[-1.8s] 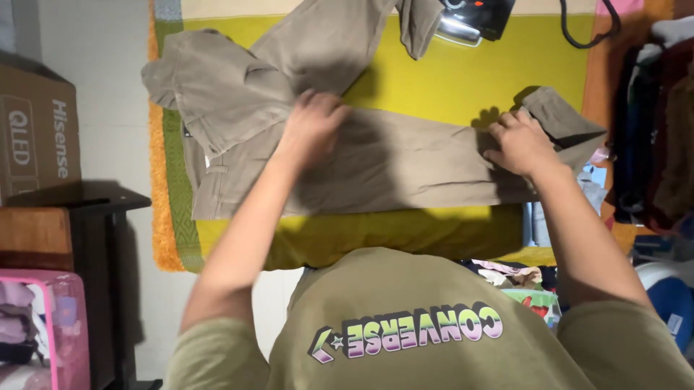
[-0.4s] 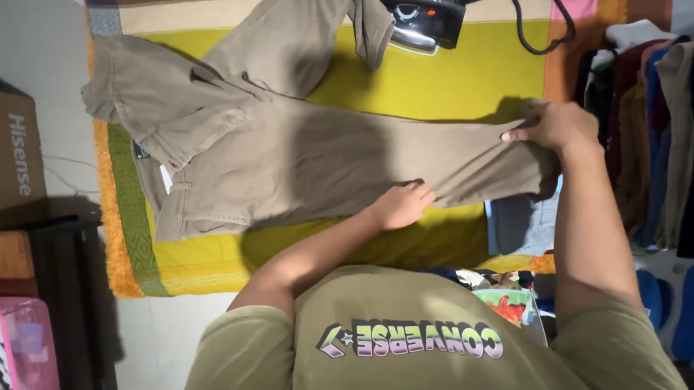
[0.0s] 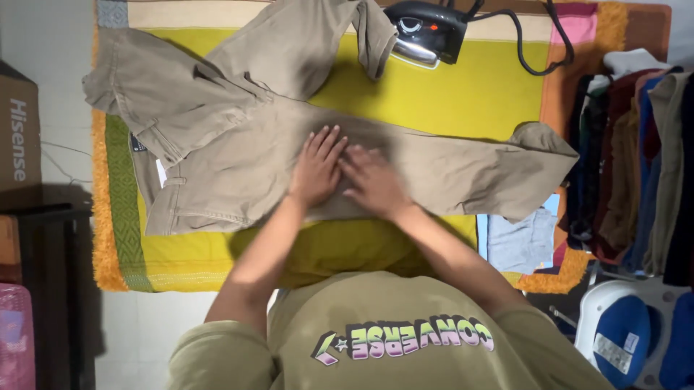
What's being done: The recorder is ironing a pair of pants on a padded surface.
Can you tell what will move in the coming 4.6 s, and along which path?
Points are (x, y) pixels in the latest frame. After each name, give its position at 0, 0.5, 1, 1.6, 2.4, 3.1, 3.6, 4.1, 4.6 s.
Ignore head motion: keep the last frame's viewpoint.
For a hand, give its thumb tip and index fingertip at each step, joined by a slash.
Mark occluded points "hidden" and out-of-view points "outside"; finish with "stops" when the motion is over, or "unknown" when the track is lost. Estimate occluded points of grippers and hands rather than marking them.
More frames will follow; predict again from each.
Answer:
khaki pants: (304, 135) (304, 135) (304, 135) (276, 142) (267, 160) (273, 173) (275, 179) (278, 186) (295, 149)
black and silver corded iron: (425, 32) (425, 32) (409, 45) (293, 117) (246, 135) (201, 154) (187, 162) (179, 170) (314, 191)
left hand: (338, 161)/(339, 137) (403, 224)/(413, 188) (285, 162)/(267, 127) (254, 47)/(241, 30) (174, 170)/(149, 169) (160, 161)/(131, 159) (133, 166)/(122, 161) (175, 184)/(160, 182) (182, 186)/(173, 190)
right hand: (359, 181)/(363, 148) (409, 53)/(402, 19) (436, 55)/(452, 24) (309, 134)/(330, 123) (284, 145)/(300, 129) (247, 161)/(259, 142) (223, 170)/(237, 151) (211, 177)/(223, 159) (351, 190)/(363, 168)

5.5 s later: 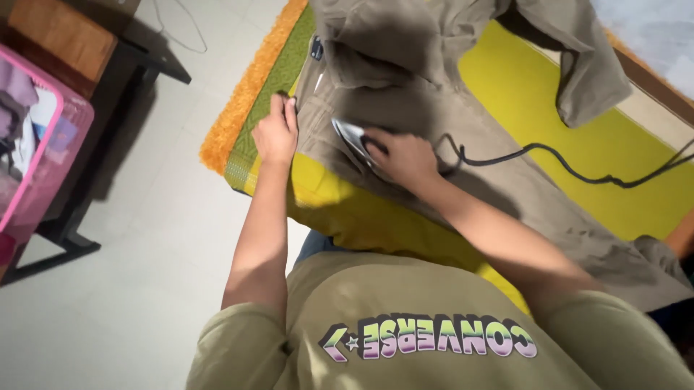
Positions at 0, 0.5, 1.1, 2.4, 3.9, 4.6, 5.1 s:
black and silver corded iron: (374, 152) (365, 152) (357, 135) (343, 95) (417, 181) (493, 121) (487, 114)
left hand: (292, 100)/(285, 103) (285, 98)/(280, 103) (290, 139)/(276, 132) (286, 134)/(271, 137) (292, 124)/(283, 119) (443, 182)/(427, 142) (441, 188)/(415, 149)
right hand: (371, 151)/(368, 135) (360, 154)/(358, 138) (350, 145)/(352, 121) (336, 108)/(338, 87) (405, 189)/(411, 170) (477, 125)/(504, 115) (470, 123)/(493, 115)

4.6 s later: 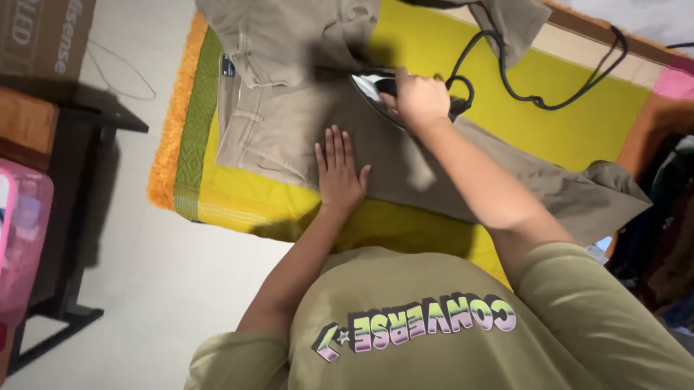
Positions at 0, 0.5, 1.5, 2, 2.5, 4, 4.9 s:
khaki pants: (363, 119) (363, 119) (363, 119) (363, 119) (363, 119) (345, 119) (268, 71)
black and silver corded iron: (396, 97) (388, 93) (345, 130) (345, 155) (358, 173) (487, 51) (487, 51)
left hand: (369, 167)/(341, 134) (369, 173)/(333, 143) (312, 137)/(305, 104) (310, 142)/(301, 108) (301, 135)/(295, 100) (304, 195)/(298, 192) (297, 151)/(288, 146)
right hand: (383, 105)/(405, 90) (376, 106)/(396, 92) (341, 120)/(340, 109) (339, 148)/(340, 135) (343, 179)/(359, 158) (378, 69)/(399, 42) (511, 146)/(508, 144)

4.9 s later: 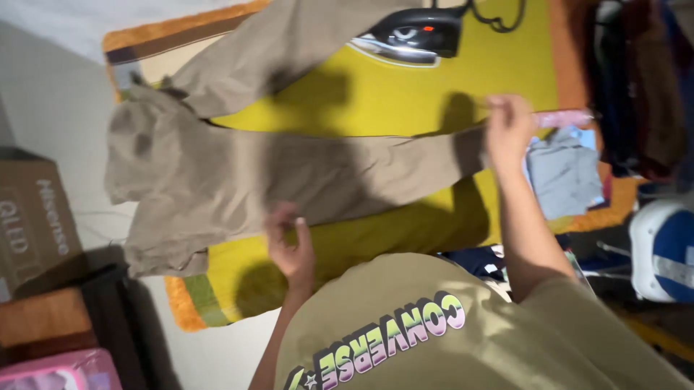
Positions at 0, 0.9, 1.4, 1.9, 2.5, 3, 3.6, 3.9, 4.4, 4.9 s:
khaki pants: (233, 173) (253, 145) (259, 168) (266, 176) stops
pink spray bottle: (562, 118) (562, 118) (562, 118) (562, 118) (577, 107) (477, 166) (429, 174) (352, 156) (407, 160) (546, 145)
left hand: (295, 221)/(285, 221) (211, 168)/(224, 162) (256, 205)/(257, 212) (304, 196)/(295, 204) (371, 175)/(357, 140) (424, 209)/(424, 188) (331, 234)/(333, 232) (300, 228)/(299, 225) (306, 218)/(309, 214) (305, 217)/(309, 210)
right hand: (484, 109)/(481, 108) (581, 45)/(575, 52) (504, 163)/(519, 137) (478, 163)/(492, 133) (553, 119)/(553, 105) (491, 174)/(497, 154) (414, 153)/(401, 157) (317, 179)/(329, 160) (396, 176)/(411, 159) (490, 157)/(511, 135)

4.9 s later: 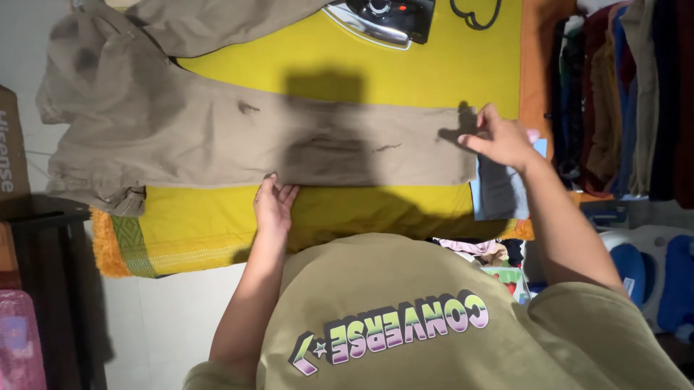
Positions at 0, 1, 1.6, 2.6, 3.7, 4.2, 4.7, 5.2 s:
khaki pants: (222, 130) (231, 122) (225, 123) (221, 132) (185, 135) (185, 135) (185, 135) (201, 144)
black and silver corded iron: (385, 17) (377, 45) (251, 165) (293, 164) (276, 159) (278, 168) (301, 177) (322, 163)
pink spray bottle: (507, 136) hidden (506, 100) stops
left hand: (272, 176)/(277, 172) (231, 174)/(232, 182) (191, 186)/(187, 189) (154, 180)/(111, 187) (37, 266)/(106, 266) outside/(176, 386) unknown
right hand: (458, 140)/(479, 124) (378, 52)/(375, 34) (239, 175)/(253, 152) (265, 180)/(280, 154) (252, 171)/(267, 150) (256, 179)/(278, 159) (277, 187)/(295, 168) (293, 175)/(321, 157)

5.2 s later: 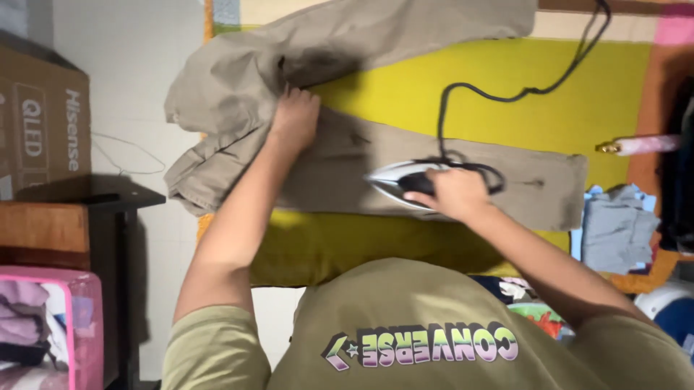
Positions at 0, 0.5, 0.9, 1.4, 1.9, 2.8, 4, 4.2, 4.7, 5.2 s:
khaki pants: (314, 152) (301, 149) (304, 146) (298, 134) (286, 138) (308, 141) (318, 138) (322, 133) (331, 127) (336, 132)
black and silver corded iron: (421, 186) (350, 128) (340, 110) (351, 128) (336, 113) (310, 114) (532, 153) (504, 211) (532, 203) (545, 164)
left hand: (313, 115)/(316, 103) (292, 69)/(290, 72) (295, 62)/(292, 57) (272, 52)/(266, 53) (289, 79)/(285, 61) (276, 184)/(276, 192) (382, 189)/(382, 202) (380, 191)/(380, 198) (380, 183)/(377, 191) (367, 183)/(372, 175)
right hand: (403, 198)/(430, 184) (340, 137)/(363, 121) (324, 113)/(346, 99) (343, 134)/(365, 123) (323, 114)/(344, 104) (313, 134)/(323, 110) (512, 160)/(536, 150) (504, 222)/(517, 203) (521, 214)/(543, 200) (532, 183)/(553, 169)

